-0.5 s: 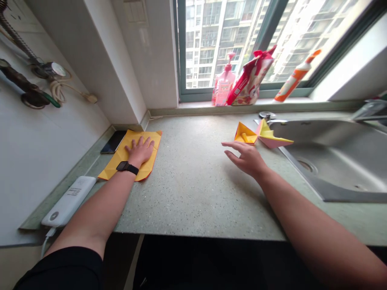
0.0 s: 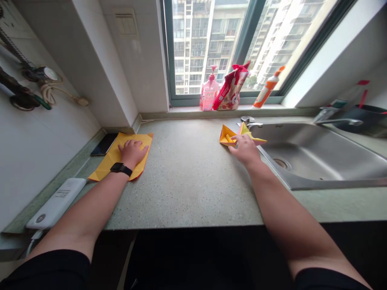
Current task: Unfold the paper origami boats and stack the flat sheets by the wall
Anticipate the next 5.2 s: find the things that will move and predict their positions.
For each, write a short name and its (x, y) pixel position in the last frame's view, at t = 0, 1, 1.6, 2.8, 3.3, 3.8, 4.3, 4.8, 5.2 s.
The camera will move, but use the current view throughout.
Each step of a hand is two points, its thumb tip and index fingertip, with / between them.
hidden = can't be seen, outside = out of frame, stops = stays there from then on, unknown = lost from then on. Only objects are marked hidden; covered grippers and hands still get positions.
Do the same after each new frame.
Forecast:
yellow origami paper: (228, 135) (227, 136) (185, 156) (184, 165) (202, 138) (182, 156) stops
magenta nested origami boats: hidden hidden (186, 164) (188, 178) (190, 186) (185, 198) stops
left hand: (147, 146)/(142, 144) (156, 161)/(155, 155) (171, 149)/(169, 138) (175, 151)/(177, 145) (185, 163)/(188, 157) (178, 153)/(178, 146) (179, 154)/(181, 143) (181, 154)/(184, 144) (181, 153)/(184, 144)
right hand: (229, 146)/(229, 140) (231, 145)/(227, 144) (197, 158)/(198, 160) (190, 160)/(192, 164) (208, 135)/(210, 141) (186, 154)/(188, 157) (185, 153)/(185, 151) (184, 150)/(182, 149) (185, 149)/(182, 146)

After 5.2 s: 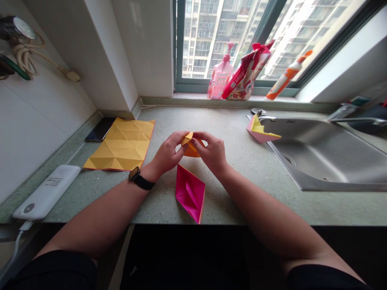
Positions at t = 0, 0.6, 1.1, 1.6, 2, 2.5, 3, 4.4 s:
yellow origami paper: (191, 146) (191, 146) (191, 145) (183, 142) (190, 140) (183, 134) (188, 134) (178, 132)
left hand: (188, 145)/(192, 134) (184, 142)/(189, 134) (187, 146)/(192, 135) (174, 139)/(179, 132) (186, 141)/(182, 141) (176, 136)/(176, 140) (182, 137)/(182, 141) (182, 144)/(183, 143)
right hand: (193, 139)/(189, 137) (190, 141)/(189, 138) (192, 141)/(190, 142) (195, 141)/(197, 142) (210, 133)/(211, 134) (186, 147)/(192, 149) (188, 149)/(190, 151) (185, 147)/(189, 152)

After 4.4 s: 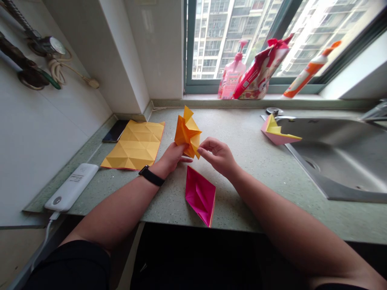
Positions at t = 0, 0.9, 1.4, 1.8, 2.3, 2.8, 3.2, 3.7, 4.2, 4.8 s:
yellow origami paper: (188, 134) (198, 139) (201, 142) (194, 145) (192, 144) (191, 132) (199, 125) (196, 128) (201, 130) (198, 133)
left hand: (192, 145)/(193, 144) (196, 145)/(194, 147) (194, 141)/(194, 142) (185, 132)/(191, 138) (179, 126)/(185, 130) (163, 119)/(172, 121) (192, 137)/(196, 135) (183, 129)/(192, 132) (178, 130)/(178, 133) (170, 130)/(173, 130)
right hand: (195, 149)/(199, 153) (213, 131)/(208, 140) (207, 141)/(203, 141) (202, 145)/(198, 145) (200, 145)/(197, 146) (207, 137)/(204, 137) (213, 132)/(210, 133) (209, 135)/(206, 134) (226, 128)/(224, 129) (223, 129)/(220, 131)

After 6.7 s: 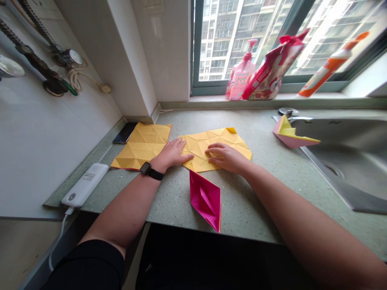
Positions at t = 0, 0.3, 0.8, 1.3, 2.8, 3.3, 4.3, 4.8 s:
left hand: (192, 156)/(188, 144) (194, 164)/(187, 144) (193, 163)/(190, 148) (193, 171)/(194, 169) (206, 169)/(203, 150) (205, 167)/(203, 151) (205, 167)/(200, 148) (205, 165)/(200, 148)
right hand: (208, 159)/(203, 155) (208, 159)/(204, 155) (208, 160)/(203, 155) (208, 160)/(203, 156) (208, 155)/(209, 145) (232, 151)/(239, 142) (211, 141)/(216, 131) (232, 133)/(240, 127)

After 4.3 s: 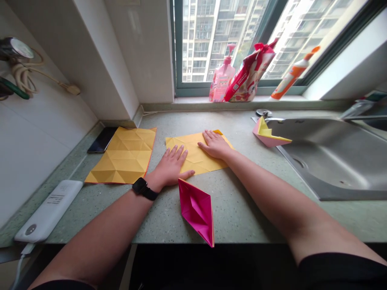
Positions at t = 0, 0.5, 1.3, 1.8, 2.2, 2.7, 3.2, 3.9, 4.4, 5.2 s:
yellow origami paper: (197, 153) (201, 152) (199, 152) (198, 152) (200, 152) (199, 152) (155, 126) (124, 152) (125, 152) (131, 156)
left hand: (194, 172)/(187, 152) (193, 171)/(187, 152) (189, 165)/(184, 151) unknown
right hand: (197, 144)/(202, 133) (217, 135)/(223, 128) (215, 144)/(220, 135) (216, 143)/(220, 135) (218, 144)/(220, 137) (217, 144)/(219, 137) (221, 141)/(223, 134) (221, 144)/(222, 135) stops

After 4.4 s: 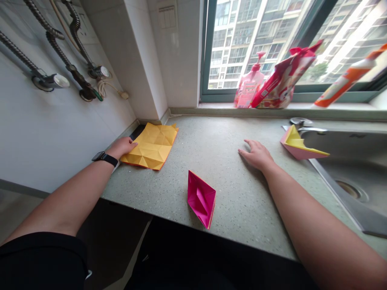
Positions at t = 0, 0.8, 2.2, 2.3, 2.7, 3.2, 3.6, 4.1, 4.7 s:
magenta nested origami boats: (201, 198) (201, 198) (201, 198) (201, 198) (201, 198) (206, 194) (204, 183) (203, 181) (205, 184)
left hand: (138, 145)/(133, 145) (171, 144)/(169, 136) (174, 142)/(174, 135) (176, 139)/(177, 133) (198, 148)/(190, 158) (198, 150)/(191, 159) (202, 155)/(201, 162) (202, 162)/(203, 164) (207, 165)/(205, 169)
right hand: (239, 149)/(242, 141) (239, 149)/(242, 141) (238, 150)/(242, 141) (238, 150)/(242, 141) (225, 152)/(225, 153) (205, 180)/(209, 182) (209, 171)/(209, 174) (209, 169)/(212, 173) (207, 162)/(205, 163)

